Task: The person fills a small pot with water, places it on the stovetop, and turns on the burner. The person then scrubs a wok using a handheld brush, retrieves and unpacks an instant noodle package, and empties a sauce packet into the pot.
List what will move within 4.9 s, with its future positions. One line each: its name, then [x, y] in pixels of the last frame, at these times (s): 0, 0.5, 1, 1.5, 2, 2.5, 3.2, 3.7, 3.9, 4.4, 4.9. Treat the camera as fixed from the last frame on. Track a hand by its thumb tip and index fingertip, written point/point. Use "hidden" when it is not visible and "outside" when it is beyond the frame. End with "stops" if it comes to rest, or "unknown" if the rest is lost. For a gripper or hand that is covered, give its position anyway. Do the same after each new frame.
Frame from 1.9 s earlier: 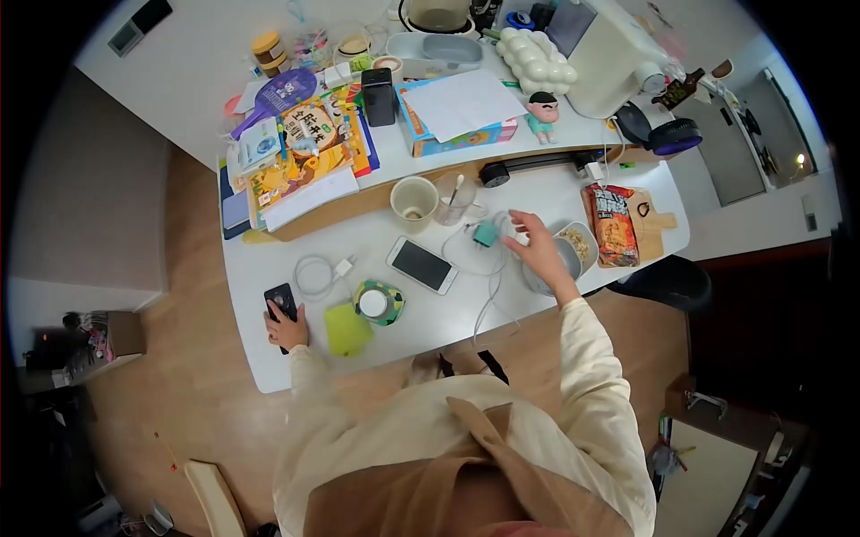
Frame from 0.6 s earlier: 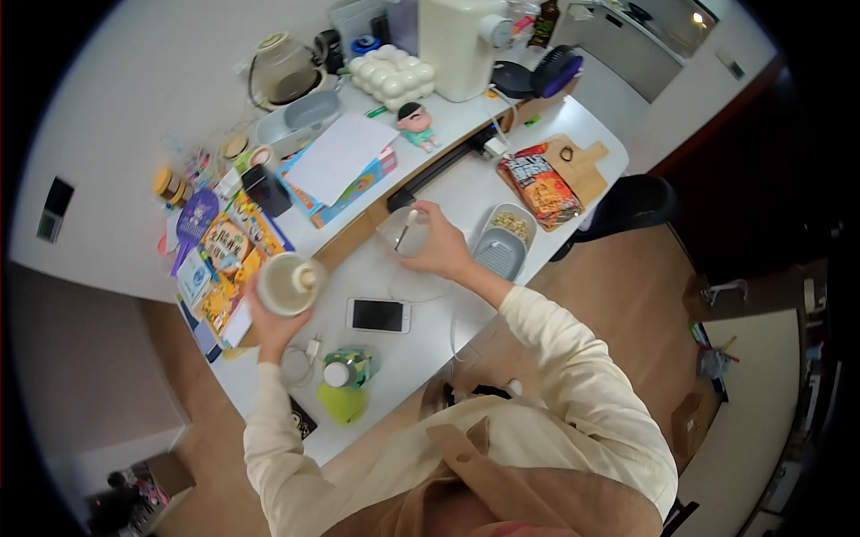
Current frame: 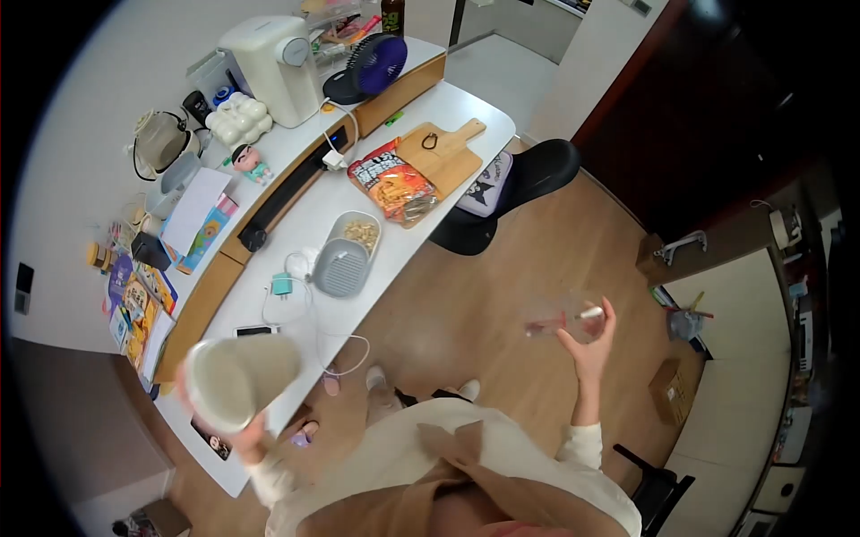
cream tumbler cup: [239, 379] [564, 243] [603, 115] [588, 74] [532, 19] outside outside outside stops
clear measuring cup with spoon: [562, 320] [661, 278] [670, 152] [627, 66] [557, 9] outside outside outside stops
left hand: [262, 402]/[183, 369] [585, 266]/[548, 216] [618, 127]/[593, 97] [602, 79]/[579, 65] [544, 22]/[525, 12] outside outside outside stops
right hand: [560, 332]/[602, 301] [656, 289]/[680, 268] [668, 160]/[682, 151] [627, 74]/[629, 63] [557, 15]/[559, 9] outside outside outside stops

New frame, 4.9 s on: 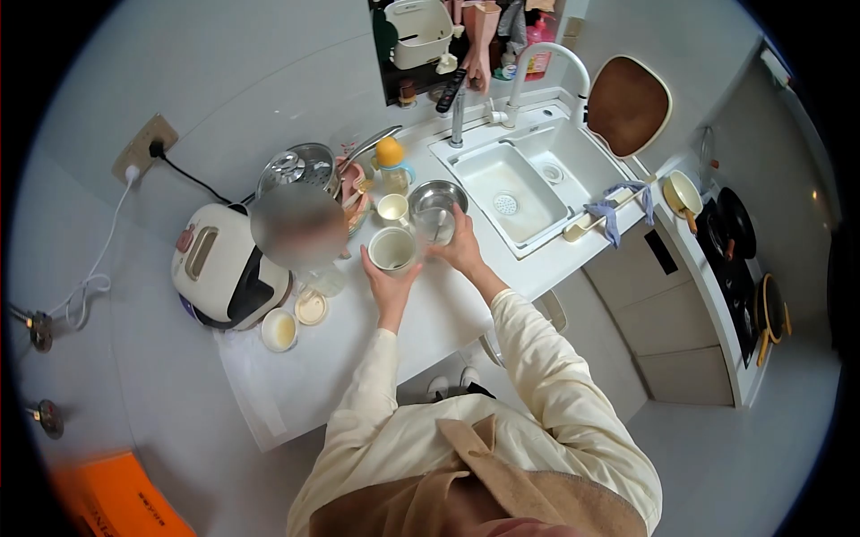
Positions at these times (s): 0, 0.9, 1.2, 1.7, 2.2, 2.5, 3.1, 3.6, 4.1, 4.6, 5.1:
yellow-rimmed lidded pan: [771, 309] [771, 309] [771, 309] [771, 309] [771, 309] [771, 309] [771, 309] [773, 310] [776, 323] [744, 375] [668, 448]
left hand: [419, 267]/[362, 248] [671, 299]/[668, 295] [722, 265]/[710, 263] [738, 258]/[729, 253] [722, 273]/[719, 261] [731, 265]/[729, 257] [731, 260]/[729, 258] [766, 338]/[761, 346] [763, 363]/[759, 367] [709, 432]/[705, 432] [612, 505]/[610, 503]
right hand: [426, 250]/[457, 204] [723, 359]/[713, 357] [748, 307]/[736, 302] [730, 237]/[727, 245] [723, 246]/[724, 251] [728, 242]/[729, 248] [771, 302]/[774, 302] [760, 340]/[758, 343] [754, 361]/[754, 360] [691, 431]/[693, 430] [596, 504]/[597, 504]

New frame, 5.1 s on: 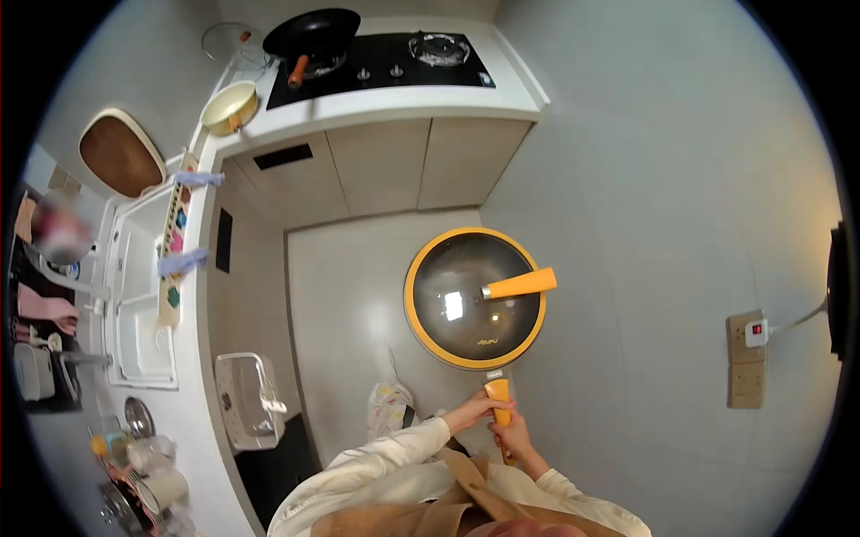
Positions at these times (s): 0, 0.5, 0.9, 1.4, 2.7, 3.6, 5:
yellow-rimmed lidded pan: [476, 298] [484, 363] [473, 357] [473, 358] [476, 358] [383, 435] hidden
small cream pot with wooden handle: [230, 107] [230, 107] [230, 107] [230, 107] [230, 107] [230, 107] [204, 222]
left hand: [508, 405]/[509, 398] [499, 422]/[499, 420] [486, 398]/[486, 397] [486, 389]/[483, 392] [420, 397]/[418, 390] [309, 451]/[306, 436] [189, 228]/[194, 228]
right hand: [490, 425]/[494, 419] [488, 440]/[489, 437] [472, 415]/[475, 413] [469, 410]/[471, 407] [465, 412]/[473, 408] [341, 288]/[337, 297] [204, 238]/[209, 236]

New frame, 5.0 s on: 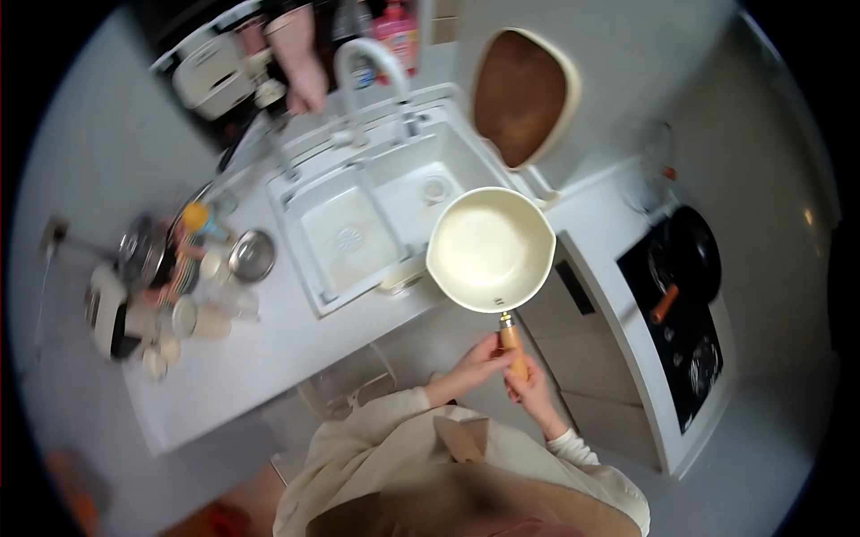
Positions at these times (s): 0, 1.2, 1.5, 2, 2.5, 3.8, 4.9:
small cream pot with wooden handle: [490, 250] [304, 369] [337, 314] [311, 242] [284, 218] stops
stainless steel bowl: [251, 255] [278, 296] [258, 358] [246, 348] stops
left hand: [509, 349]/[507, 338] [282, 475]/[278, 469] [293, 445]/[287, 438] [291, 338]/[291, 341] [292, 267]/[292, 270] [285, 269]/[284, 272] [282, 279]/[280, 287]
right hand: [504, 372]/[506, 364] [317, 287]/[317, 276] [314, 344]/[314, 334] [340, 339]/[347, 344] [251, 178]/[224, 158] [249, 179]/[233, 170] [344, 332]/[322, 303]

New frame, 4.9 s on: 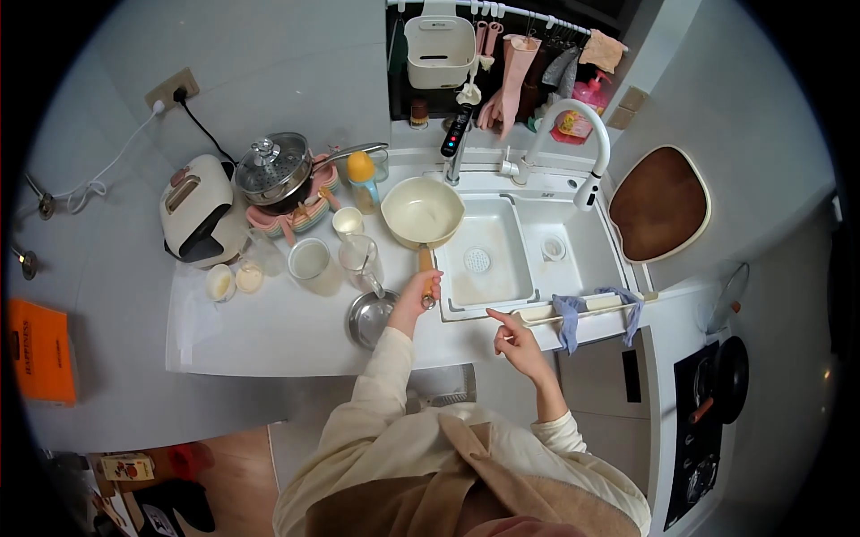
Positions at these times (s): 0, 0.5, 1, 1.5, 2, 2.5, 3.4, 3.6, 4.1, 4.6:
left hand: [441, 272]/[434, 278] [438, 276]/[429, 283] [436, 274]/[428, 282] [437, 275]/[431, 278] [437, 272]/[432, 274] [436, 272]/[432, 275] [426, 260]/[432, 275] [423, 260]/[433, 274] [416, 261]/[432, 273] [415, 262]/[432, 273]
right hand: [499, 345]/[490, 312] [493, 353]/[481, 326] [499, 350]/[489, 329] [526, 354]/[523, 338] [533, 364]/[532, 349] [528, 363]/[526, 348] [501, 346]/[502, 354] stops

